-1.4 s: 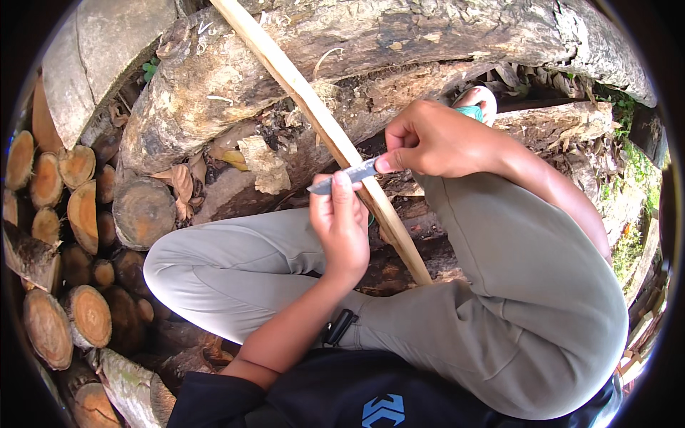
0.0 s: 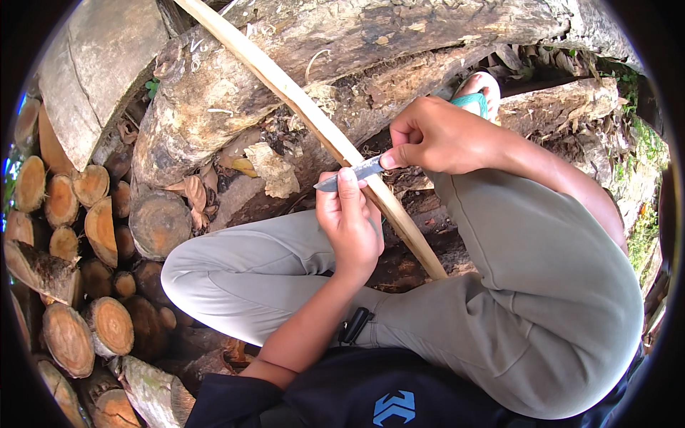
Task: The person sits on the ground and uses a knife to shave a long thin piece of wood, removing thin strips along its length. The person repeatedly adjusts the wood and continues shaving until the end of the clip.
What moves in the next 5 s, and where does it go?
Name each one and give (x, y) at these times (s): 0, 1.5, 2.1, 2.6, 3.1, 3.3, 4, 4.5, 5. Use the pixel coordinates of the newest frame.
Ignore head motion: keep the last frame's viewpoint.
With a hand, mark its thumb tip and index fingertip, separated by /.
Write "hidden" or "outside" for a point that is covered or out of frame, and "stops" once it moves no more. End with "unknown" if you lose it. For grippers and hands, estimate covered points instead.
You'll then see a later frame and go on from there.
small knife with gray blade: (362, 170) (316, 133) (349, 160) (315, 129) (343, 152) (341, 149) (310, 127) (332, 142) (328, 140)
left hand: (340, 170)/(357, 185) (295, 137)/(314, 151) (328, 159)/(340, 175) (295, 132)/(308, 147) (323, 150)/(333, 167) (320, 146)/(330, 163) (291, 124)/(304, 139) (313, 139)/(323, 153) (307, 135)/(317, 151)
right hand: (385, 162)/(416, 157) (345, 127)/(382, 128) (375, 152)/(400, 151) (343, 123)/(376, 124) (369, 146)/(398, 147) (364, 141)/(394, 145) (336, 123)/(364, 128) (356, 137)/(389, 143) (351, 132)/(383, 138)

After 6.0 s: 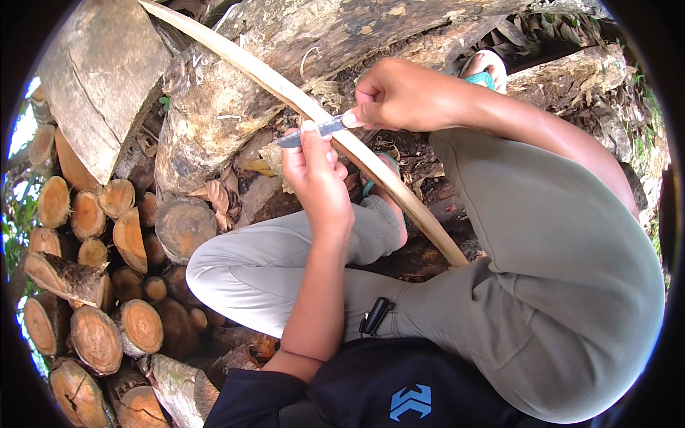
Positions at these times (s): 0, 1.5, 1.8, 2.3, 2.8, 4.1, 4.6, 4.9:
small knife with gray blade: (325, 127) (319, 119) (356, 153) (329, 128) (348, 143) (306, 116) (362, 159) (359, 157)
left hand: (303, 124)/(318, 136) (300, 120)/(316, 135) (335, 153)/(350, 166) (309, 129)/(323, 142) (326, 142)/(342, 155) (289, 115)/(301, 126) (343, 160)/(356, 172) (339, 156)/(352, 172)
right hand: (351, 114)/(380, 120) (348, 115)/(381, 116) (376, 143)/(409, 142) (359, 120)/(386, 124) (369, 134)/(402, 135) (332, 108)/(364, 112) (383, 151)/(414, 149) (384, 148)/(408, 146)

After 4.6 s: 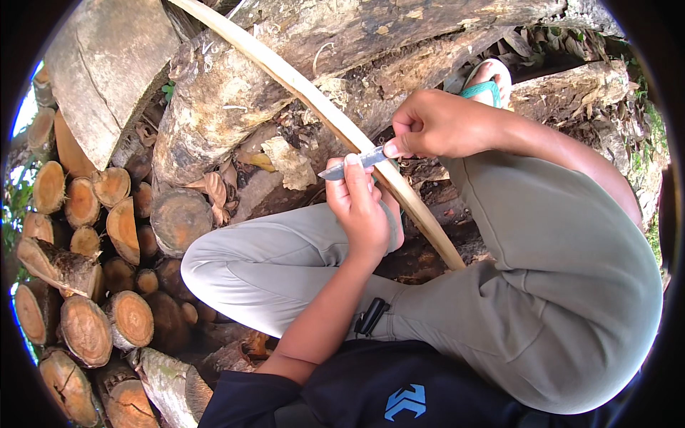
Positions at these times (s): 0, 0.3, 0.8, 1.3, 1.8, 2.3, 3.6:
small knife with gray blade: (367, 158) (364, 156) (339, 134) (362, 155) (325, 121) (345, 142) hidden
long thin pale wooden stick: (329, 113) (329, 113) (329, 113) (329, 113) (329, 113) (329, 113) (295, 131)
left hand: (348, 158)/(360, 171) (345, 154)/(357, 171) (319, 132)/(332, 143) (341, 153)/(353, 167) (300, 118)/(317, 134) (324, 139)/(334, 150) (361, 160)/(375, 158)
right hand: (389, 151)/(419, 150) (390, 148)/(413, 148) (365, 127)/(395, 129) (384, 146)/(413, 149) (350, 112)/(382, 119) (365, 133)/(398, 139) unknown

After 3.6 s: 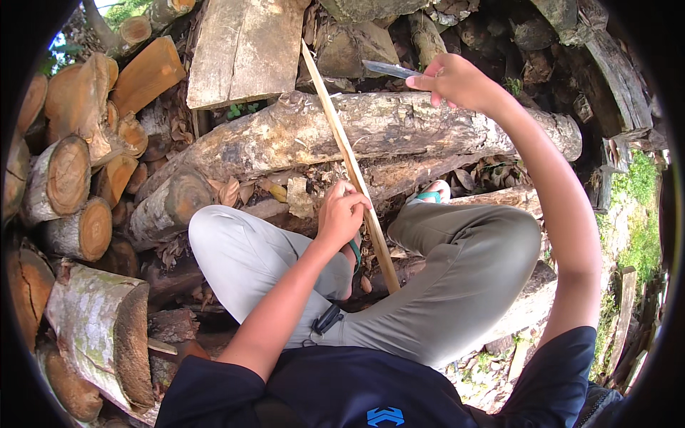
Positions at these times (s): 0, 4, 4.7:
small knife with gray blade: (396, 72) (387, 121) (367, 124)
right hand: (408, 81)/(429, 85) (405, 129)/(399, 99) (384, 124)/(389, 124)

